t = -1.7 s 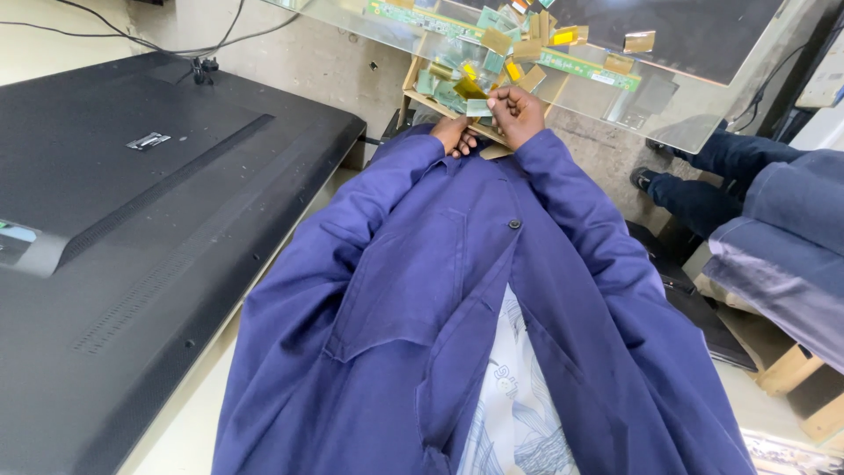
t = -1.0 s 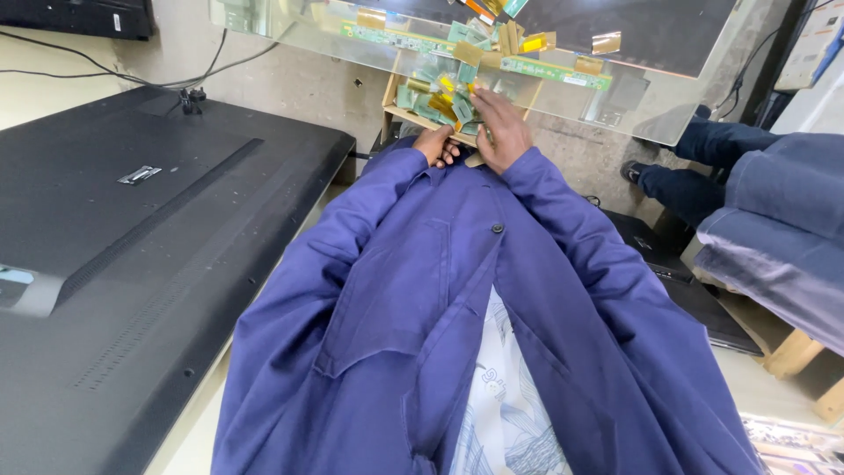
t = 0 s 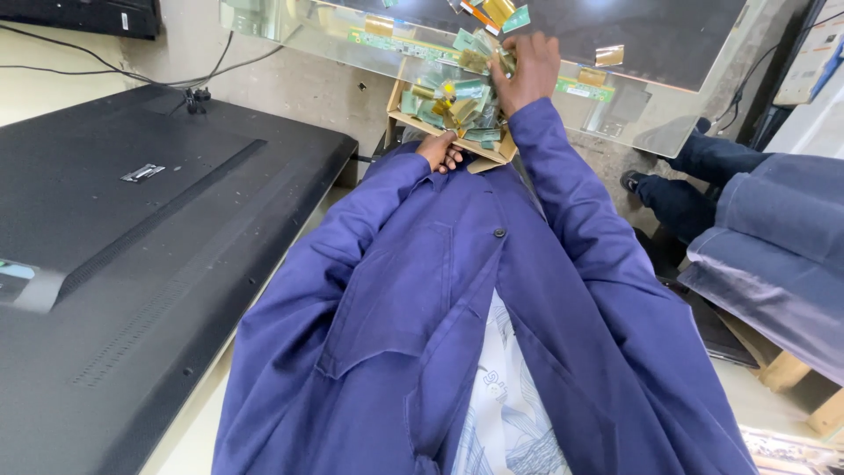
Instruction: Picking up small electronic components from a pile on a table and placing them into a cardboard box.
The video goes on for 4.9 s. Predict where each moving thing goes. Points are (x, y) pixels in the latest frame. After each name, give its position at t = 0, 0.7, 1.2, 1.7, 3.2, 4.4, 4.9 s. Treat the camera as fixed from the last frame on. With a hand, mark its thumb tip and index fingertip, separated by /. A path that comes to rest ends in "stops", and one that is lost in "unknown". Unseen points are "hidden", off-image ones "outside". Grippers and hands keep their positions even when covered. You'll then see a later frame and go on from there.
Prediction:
right hand: (490, 61)/(509, 49) (484, 53)/(491, 46) (499, 36)/(492, 42) (475, 89)/(474, 90) (499, 97)/(513, 57) (570, 88)/(613, 50) (484, 131)/(487, 93)

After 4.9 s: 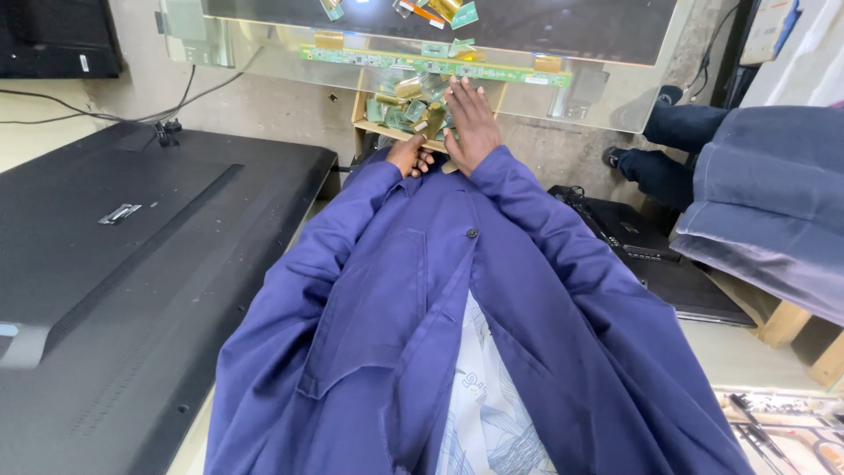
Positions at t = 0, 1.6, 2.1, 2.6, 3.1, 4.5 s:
bunch of green and gold flex components: hidden outside (420, 13) (405, 56) (409, 72) (395, 102)
right hand: (447, 127)/(444, 90) outside (455, 24)/outside (449, 77)/(406, 58) (441, 132)/(401, 115) (447, 101)/(416, 70)

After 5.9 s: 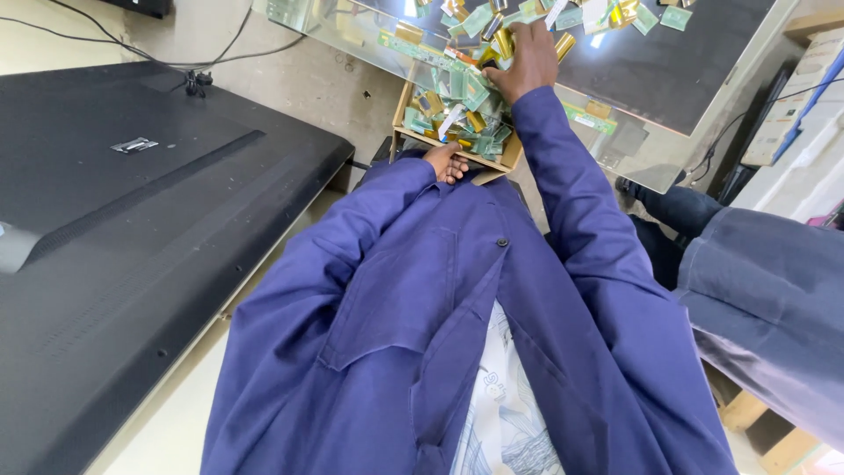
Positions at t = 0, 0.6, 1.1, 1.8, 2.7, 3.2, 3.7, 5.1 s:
right hand: (482, 68)/(513, 29) (485, 88)/(501, 84) (476, 93)/(481, 82) (477, 118)/(454, 84) (466, 41)/(475, 41) (466, 44)/(484, 35) (471, 55)/(483, 57) (460, 110)/(449, 77)

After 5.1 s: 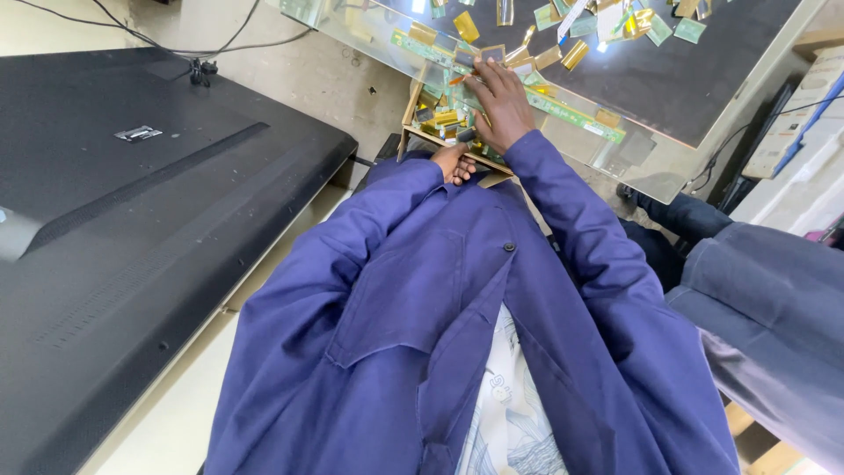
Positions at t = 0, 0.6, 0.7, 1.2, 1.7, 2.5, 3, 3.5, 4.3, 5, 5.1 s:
right hand: (476, 111)/(466, 77) (466, 101)/(460, 56) (467, 112)/(458, 71) (466, 112)/(456, 72) (460, 140)/(451, 111) (457, 145)/(453, 128) (462, 137)/(435, 112) (490, 157)/(474, 119) (543, 107)/(558, 97) (554, 94)/(559, 95) (557, 88)/(561, 90)

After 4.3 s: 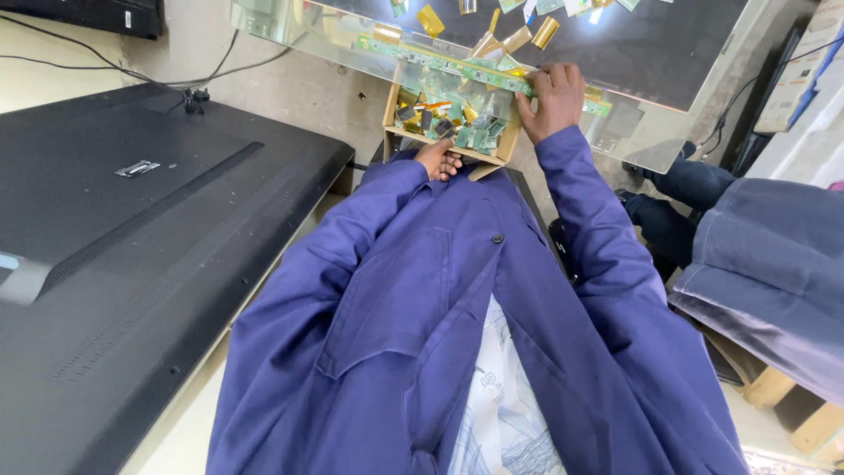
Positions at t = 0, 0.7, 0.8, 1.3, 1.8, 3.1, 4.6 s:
long green circuit board: (480, 74) (479, 68) (480, 65) (492, 43) stops
right hand: (517, 91)/(531, 79) (524, 77)/(531, 77) (526, 70)/(531, 72) (535, 45)/(540, 45) (491, 104)/(494, 76) (474, 139)/(463, 108) (513, 63)/(520, 48)

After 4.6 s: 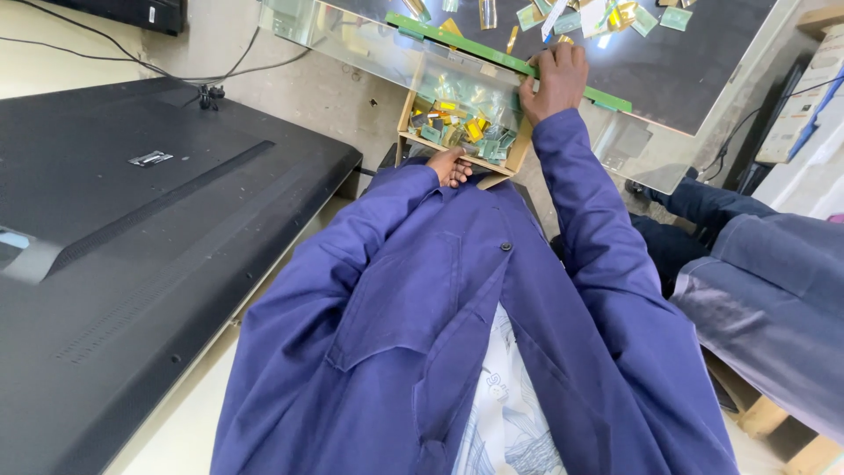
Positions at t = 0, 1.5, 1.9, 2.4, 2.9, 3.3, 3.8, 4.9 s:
long green circuit board: (508, 62) (500, 85) (497, 76) stops
heap of green, gold and white components: hidden (602, 0) outside outside (507, 24) (495, 60) (474, 48) (486, 54)
right hand: (530, 80)/(537, 65) (527, 92)/(532, 82) outside outside (531, 64)/(532, 24) (507, 120)/(497, 100) (497, 37)/outside (476, 138)/(459, 126)

